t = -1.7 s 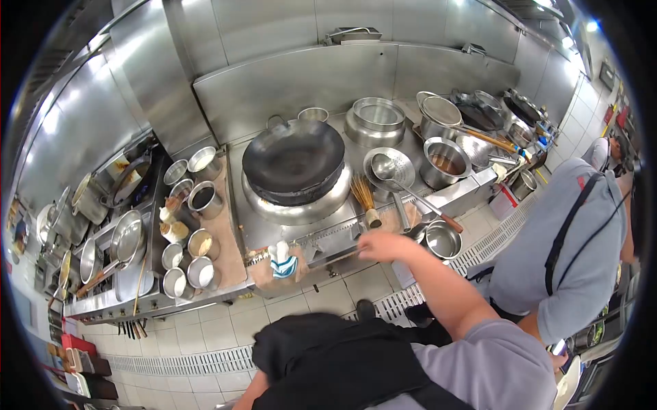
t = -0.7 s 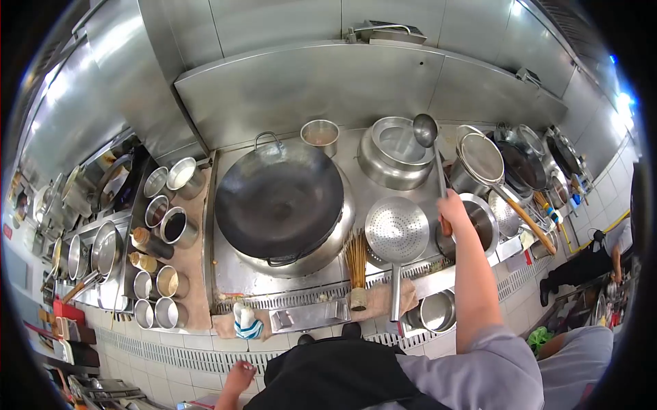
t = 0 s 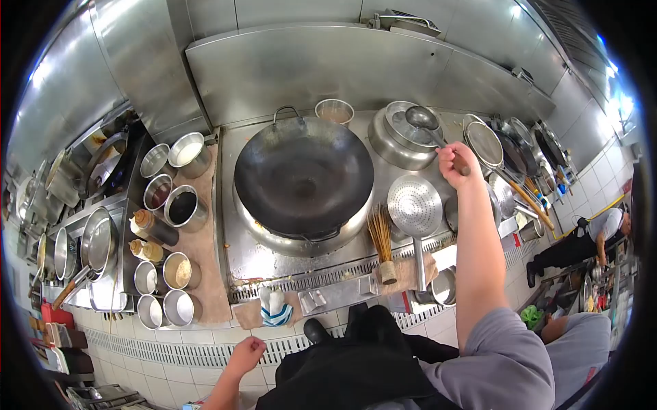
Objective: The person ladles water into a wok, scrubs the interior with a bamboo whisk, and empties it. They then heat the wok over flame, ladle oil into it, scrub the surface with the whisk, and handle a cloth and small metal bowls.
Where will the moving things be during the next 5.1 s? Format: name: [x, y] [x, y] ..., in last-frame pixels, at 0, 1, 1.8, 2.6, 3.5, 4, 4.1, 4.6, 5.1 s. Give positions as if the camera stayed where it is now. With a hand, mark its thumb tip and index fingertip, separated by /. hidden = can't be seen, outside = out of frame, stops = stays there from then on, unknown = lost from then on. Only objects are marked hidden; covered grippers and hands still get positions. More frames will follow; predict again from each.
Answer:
long-handled metal ladle: [436, 137] [449, 153] [452, 132] [403, 168] [413, 230] [413, 240] stops
bamboo whisk: [383, 245] [383, 245] [383, 245] [383, 245] [383, 245] [417, 208] [402, 179] [269, 178] [288, 186]
left hand: [264, 346]/[262, 346] [316, 274]/[312, 264] [344, 231]/[330, 240] [337, 235]/[325, 243] [332, 236]/[323, 243] [328, 249]/[319, 237] [326, 254]/[317, 235] [322, 260]/[312, 236] [323, 264]/[315, 235]
right hand: [448, 147]/[449, 150] [452, 197]/[451, 187] [450, 139]/[453, 142] [417, 226]/[411, 217] [391, 267]/[403, 257] [434, 224]/[426, 208] [427, 210]/[417, 186] [283, 189]/[286, 183] [304, 194]/[305, 186]

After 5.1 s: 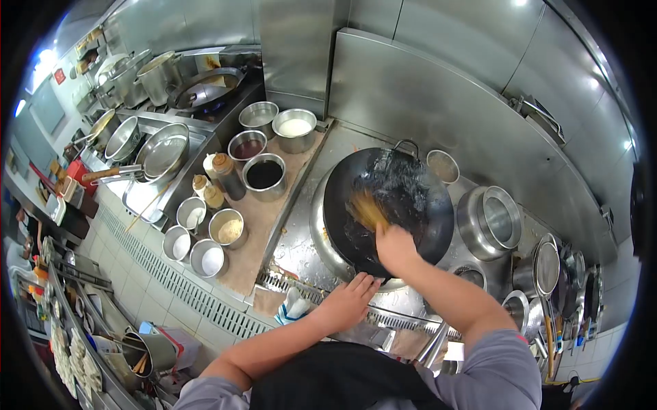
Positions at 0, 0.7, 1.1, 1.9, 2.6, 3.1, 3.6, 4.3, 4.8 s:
bamboo whisk: [374, 216] [420, 209] [417, 221] [397, 236] [358, 198] [416, 195] [426, 208] [398, 197] [428, 229]
white cloth with blue stripes: [293, 307] [293, 307] [293, 307] [293, 307] [293, 307] [293, 307] [310, 317] [294, 310] [277, 305]
left hand: [367, 307]/[376, 280] [365, 310]/[377, 281] [364, 309]/[377, 281] [367, 310]/[381, 281] [368, 311]/[379, 281] [365, 311]/[378, 281] [316, 311]/[308, 284] [286, 301]/[293, 300] [279, 299]/[273, 294]
right hand: [386, 235]/[390, 228] [417, 232]/[419, 231] [414, 246]/[416, 245] [418, 255]/[418, 249] [378, 221]/[378, 214] [423, 220]/[425, 220] [433, 232]/[432, 223] [407, 223]/[406, 212] [440, 246]/[436, 237]

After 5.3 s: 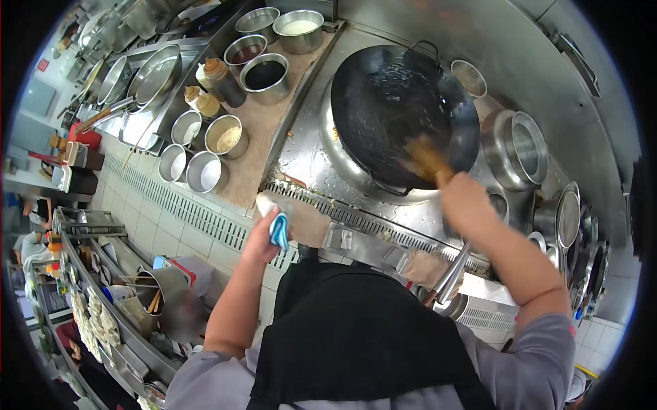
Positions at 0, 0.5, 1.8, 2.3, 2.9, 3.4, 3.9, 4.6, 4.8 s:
large black wok: [404, 117] [404, 117] [410, 122] [446, 123] [401, 126] [408, 120] stops
bamboo whisk: [435, 166] [475, 105] [431, 252] [445, 233] [497, 216] [455, 238] [451, 244] stops
white cloth with blue stripes: [275, 222] [373, 194] [375, 224] [414, 230] [358, 214] [375, 186] [378, 191] stops
left hand: [276, 205]/[286, 213] [365, 169]/[380, 187] [374, 200]/[375, 183] [408, 209]/[402, 195] [355, 191]/[354, 183] [373, 167]/[372, 171] [377, 170]/[377, 173] [378, 169]/[379, 174] [379, 168]/[377, 182]
right hand: [450, 179]/[451, 168] [483, 152]/[495, 125] [416, 301]/[441, 264] [435, 274]/[453, 243] [478, 240]/[490, 225] [434, 264]/[450, 252] [463, 291]/[465, 295] [456, 302]/[455, 301] [444, 315]/[441, 314]

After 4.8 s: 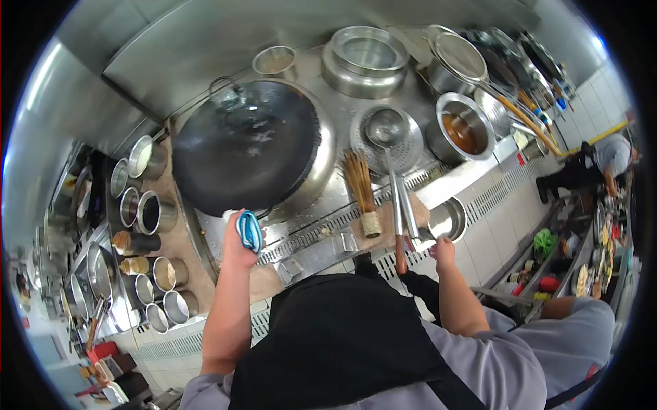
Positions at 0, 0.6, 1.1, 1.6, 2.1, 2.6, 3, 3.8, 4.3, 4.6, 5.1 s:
bamboo whisk: [362, 193] [354, 194] [347, 114] [249, 77] [257, 72] [254, 87] [222, 157] [206, 162] [224, 171] [264, 61] [259, 83]
white cloth with blue stripes: [247, 230] [267, 218] [263, 226] [269, 220] [265, 223] stops
left hand: [241, 209]/[248, 221] [260, 201]/[263, 205] [255, 205]/[263, 215] [259, 205]/[264, 206] [256, 209]/[263, 210] stops
right hand: [439, 237]/[436, 238] [359, 226]/[368, 195] [382, 150]/[377, 111] [249, 97]/[255, 77] [269, 88]/[266, 73] [273, 99]/[262, 92] [243, 147]/[229, 132] [227, 166]/[221, 148] [247, 168]/[242, 154] [281, 73]/[280, 65] [285, 106]/[279, 97]

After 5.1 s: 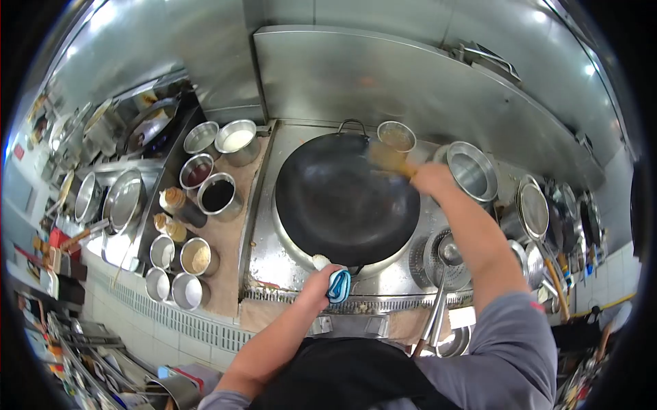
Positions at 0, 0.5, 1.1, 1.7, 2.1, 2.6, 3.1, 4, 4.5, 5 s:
bamboo whisk: [397, 163] [387, 216] [406, 192] [420, 160] [409, 282] [412, 296] stops
white cloth with blue stripes: [337, 283] [337, 288] [343, 293] [338, 295] [281, 323] [305, 327] [296, 327] [338, 340] [378, 359] [422, 362]
left hand: [337, 264]/[343, 269] [336, 266]/[342, 271] [339, 268]/[346, 270] [338, 272]/[342, 282] [287, 306]/[288, 312] [298, 330]/[310, 315] [285, 315]/[291, 304] [332, 319]/[338, 308] [390, 329]/[391, 310] [440, 339]/[433, 322]
right hand: [407, 197]/[403, 183] [401, 218]/[393, 202] [417, 203]/[409, 183] [424, 192]/[433, 178] [402, 305]/[423, 287] [331, 333]/[341, 300] [312, 337]/[316, 322] [359, 351]/[367, 342] [392, 369]/[394, 354] [449, 350]/[450, 339]

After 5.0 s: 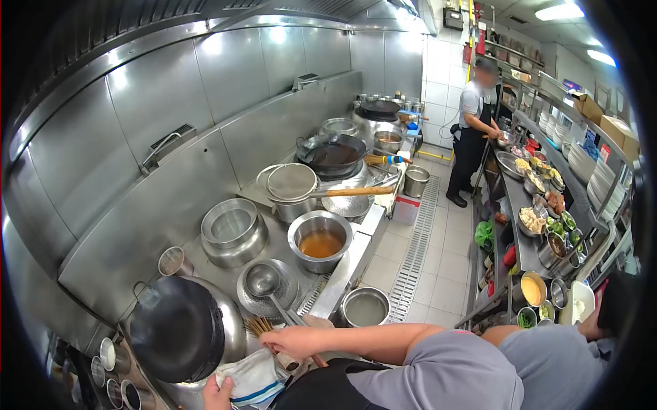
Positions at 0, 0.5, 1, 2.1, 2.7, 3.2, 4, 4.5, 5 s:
long-handled metal ladle: [281, 311] [281, 311] [281, 311] [281, 311] [281, 311] [287, 315] [295, 309] stops
white cloth with blue stripes: [251, 380] [272, 357] [260, 376] [254, 385] outside outside [208, 383] [203, 382] [205, 378]
left hand: [217, 362]/[214, 356] [249, 363]/[247, 353] [239, 380]/[240, 368] [264, 384]/[247, 377] [221, 402]/[232, 401] [199, 406]/[215, 401] [183, 374]/[199, 372] [185, 370]/[196, 372] [191, 368]/[199, 370]
right hand: [270, 354]/[264, 347] [266, 356]/[262, 356] [256, 361]/[258, 365] [244, 375]/[252, 389] [323, 344]/[333, 350] [315, 347]/[309, 353] [339, 347]/[337, 334] [343, 342]/[338, 328] [340, 345]/[336, 328]

